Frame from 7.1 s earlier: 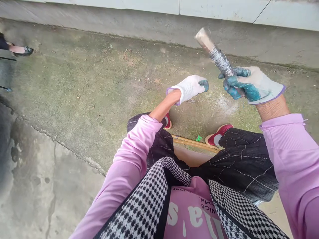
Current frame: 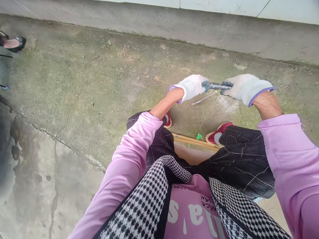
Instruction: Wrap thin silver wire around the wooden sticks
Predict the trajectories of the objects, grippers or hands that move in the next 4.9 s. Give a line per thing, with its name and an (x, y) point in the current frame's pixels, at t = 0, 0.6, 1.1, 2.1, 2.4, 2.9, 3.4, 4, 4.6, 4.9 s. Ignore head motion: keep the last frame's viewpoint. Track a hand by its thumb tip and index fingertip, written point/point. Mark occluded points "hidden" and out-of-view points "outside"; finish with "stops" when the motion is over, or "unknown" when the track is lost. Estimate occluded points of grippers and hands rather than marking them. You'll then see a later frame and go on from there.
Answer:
thick wooden stick wrapped in silver wire: (214, 86) (207, 101) (215, 83) (209, 96) (204, 111) (200, 114) (201, 120) (199, 106) (197, 125) (197, 124)
thin short wooden stick with wire: (204, 98) (182, 108) (196, 105) (191, 133) (184, 124) (190, 131) (186, 126) (191, 128) (189, 127) (192, 127)
left hand: (203, 90)/(206, 94) (203, 84)/(202, 87) (202, 89)/(203, 93) (198, 116)/(203, 114) (193, 107)/(193, 108) (189, 107)/(190, 106) (189, 109)/(188, 110) (195, 119)/(197, 122) (192, 112)/(192, 111) (197, 112)/(193, 110)
right hand: (221, 94)/(228, 91) (219, 109)/(220, 105) (220, 91)/(222, 92) (210, 112)/(217, 108) (208, 122)/(213, 118) (206, 125)/(208, 122) (208, 128)/(212, 125) (203, 115)/(206, 113) (206, 138)/(211, 132) (204, 137)/(206, 130)

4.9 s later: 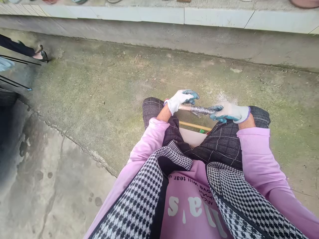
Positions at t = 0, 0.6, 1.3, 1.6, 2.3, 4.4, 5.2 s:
thick wooden stick wrapped in silver wire: (199, 110) (201, 96) (204, 106) (203, 89) (205, 108) (205, 107) (203, 106)
thin short wooden stick with wire: (194, 114) (190, 119) (193, 114) (192, 118) (183, 113) (183, 119) (187, 118)
left hand: (199, 98)/(195, 98) (197, 108)/(201, 110) (198, 99)/(195, 98) (200, 108)/(204, 110) (194, 100)/(197, 100) (191, 94)/(193, 93) (193, 100)/(194, 101)
right hand: (206, 120)/(208, 116) (204, 106)/(206, 105) (211, 117)/(211, 112) (202, 101)/(205, 100) (211, 114)/(210, 110) (212, 119)/(213, 114) (209, 113)/(212, 113)

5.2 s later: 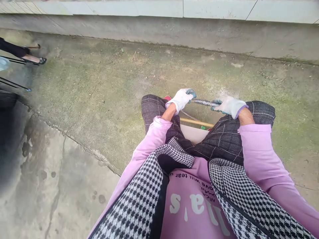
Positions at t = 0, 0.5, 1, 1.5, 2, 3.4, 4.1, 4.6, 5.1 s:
thick wooden stick wrapped in silver wire: (203, 102) (210, 89) (208, 87) (201, 107) (216, 78) (217, 79) (207, 102) (213, 87) (206, 106)
thin short wooden stick with wire: (188, 115) (192, 114) (190, 113) (187, 113) hidden (187, 107) (189, 110) (187, 115) (191, 112)
left hand: (194, 97)/(195, 97) (202, 97)/(200, 96) unknown
right hand: (210, 109)/(213, 109) (213, 105)/(212, 100) (213, 98)/(214, 96) (209, 115)/(210, 113) (211, 93)/(215, 91) (213, 92)/(217, 93) (211, 112)/(213, 109) (216, 97)/(217, 96) (214, 111)/(215, 112)

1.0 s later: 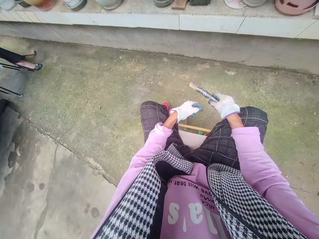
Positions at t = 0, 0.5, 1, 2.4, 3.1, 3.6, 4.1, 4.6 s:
thick wooden stick wrapped in silver wire: (204, 93) (199, 113) (212, 85) (213, 86) (204, 107) (209, 93) (203, 111) (202, 110)
thin short wooden stick with wire: (187, 119) (185, 118) hidden (185, 113) (187, 115) (185, 120) (188, 117) (186, 119)
right hand: (209, 103)/(210, 101) (206, 120)/(208, 118) (208, 99)/(212, 96) (210, 98)/(214, 99) (208, 117)/(210, 114) (212, 103)/(214, 101) (211, 116)/(212, 116) (209, 118)/(210, 116)

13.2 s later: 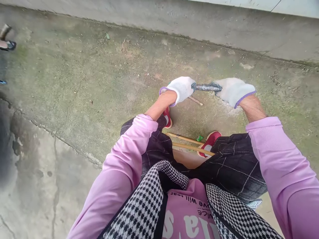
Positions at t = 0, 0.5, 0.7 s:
thick wooden stick wrapped in silver wire: (204, 87) (204, 93) (211, 67)
left hand: (192, 93)/(192, 94) (189, 84)/(193, 83) (197, 77)/(200, 74)
right hand: (211, 96)/(213, 94) (213, 103)/(211, 97) (210, 91)/(212, 84)

